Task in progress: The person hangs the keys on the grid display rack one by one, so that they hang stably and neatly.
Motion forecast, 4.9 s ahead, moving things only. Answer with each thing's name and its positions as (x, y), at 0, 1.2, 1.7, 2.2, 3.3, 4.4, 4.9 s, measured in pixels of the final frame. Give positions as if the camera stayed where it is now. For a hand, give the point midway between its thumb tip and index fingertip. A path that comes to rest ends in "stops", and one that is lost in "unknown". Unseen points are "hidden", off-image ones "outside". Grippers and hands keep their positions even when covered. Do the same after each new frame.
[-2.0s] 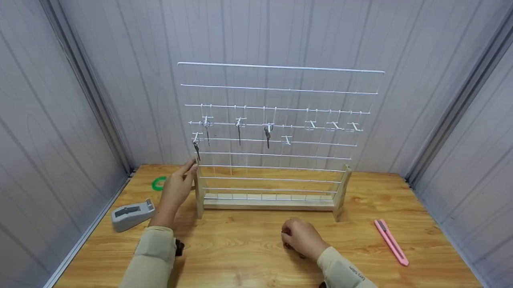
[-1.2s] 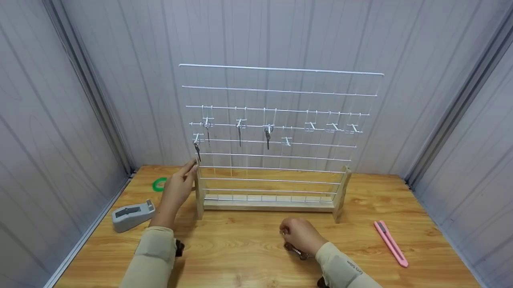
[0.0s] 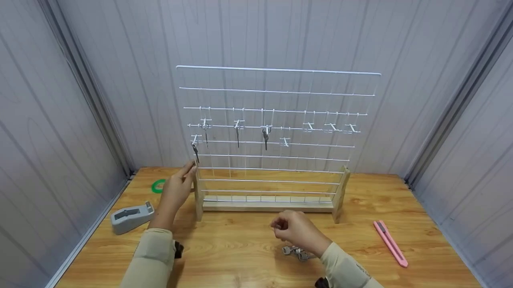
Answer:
silver key on a ring: hidden (283, 196) (294, 174) (292, 159) (285, 151) stops
right hand: (271, 229) (279, 197) (290, 167) (288, 150) (289, 147) (292, 199) (283, 243)

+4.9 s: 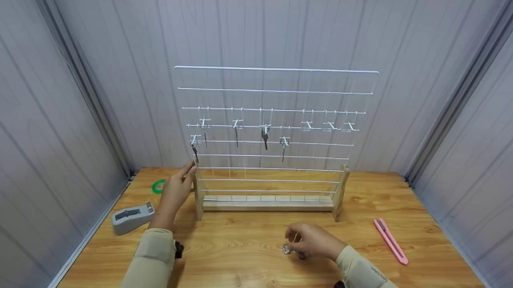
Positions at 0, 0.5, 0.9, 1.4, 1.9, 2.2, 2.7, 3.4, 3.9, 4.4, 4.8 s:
silver key on a ring: (286, 249) (286, 249) (285, 249) (285, 248) (284, 247) (284, 246) (283, 243) (277, 241) (277, 228) (280, 228) (283, 219)
right hand: (283, 242) (283, 250) (282, 250) (282, 249) (282, 249) (282, 248) (280, 245) (275, 241) (273, 227) (271, 220) (274, 210)

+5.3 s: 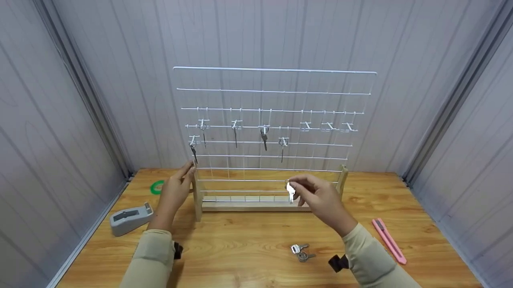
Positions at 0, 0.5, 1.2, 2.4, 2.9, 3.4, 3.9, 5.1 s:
silver key on a ring: (290, 191) (300, 165) (310, 142) (305, 140) stops
right hand: (286, 183) (299, 156) (312, 131) (307, 130) (309, 137) (307, 155) (296, 190) (293, 248)

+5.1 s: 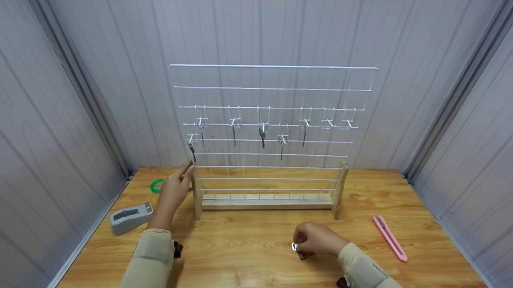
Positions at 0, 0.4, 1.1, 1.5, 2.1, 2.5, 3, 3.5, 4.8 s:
silver key on a ring: (296, 247) (295, 247) (294, 247) (293, 246) (291, 244) (289, 241) (293, 236) (291, 232) (317, 177)
right hand: (293, 246) (291, 246) (291, 248) (290, 249) (288, 245) (287, 240) (284, 229) (283, 223) (314, 166)

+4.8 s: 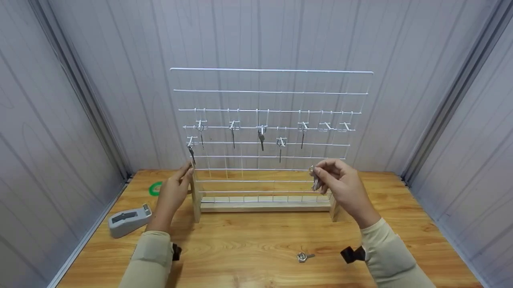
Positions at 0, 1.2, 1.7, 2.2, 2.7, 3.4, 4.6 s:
silver key on a ring: (315, 179) (325, 138) stops
right hand: (312, 168) (328, 130) (325, 133) (330, 141) (304, 181) (301, 249) (300, 257)

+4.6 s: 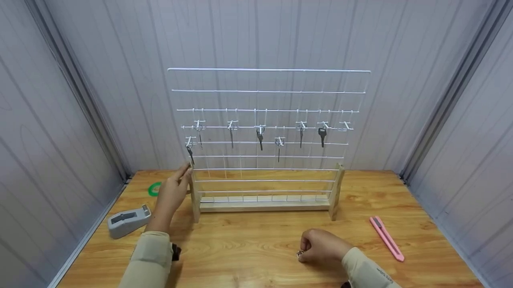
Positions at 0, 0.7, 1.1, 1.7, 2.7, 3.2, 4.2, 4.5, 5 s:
silver key on a ring: (301, 254) (300, 252) (296, 254) (291, 242) (296, 216) (311, 195) (348, 151) (351, 143) (345, 140)
right hand: (299, 255) (297, 255) (293, 252) (291, 237) (298, 206) (314, 182) (350, 135) (353, 127) (349, 125)

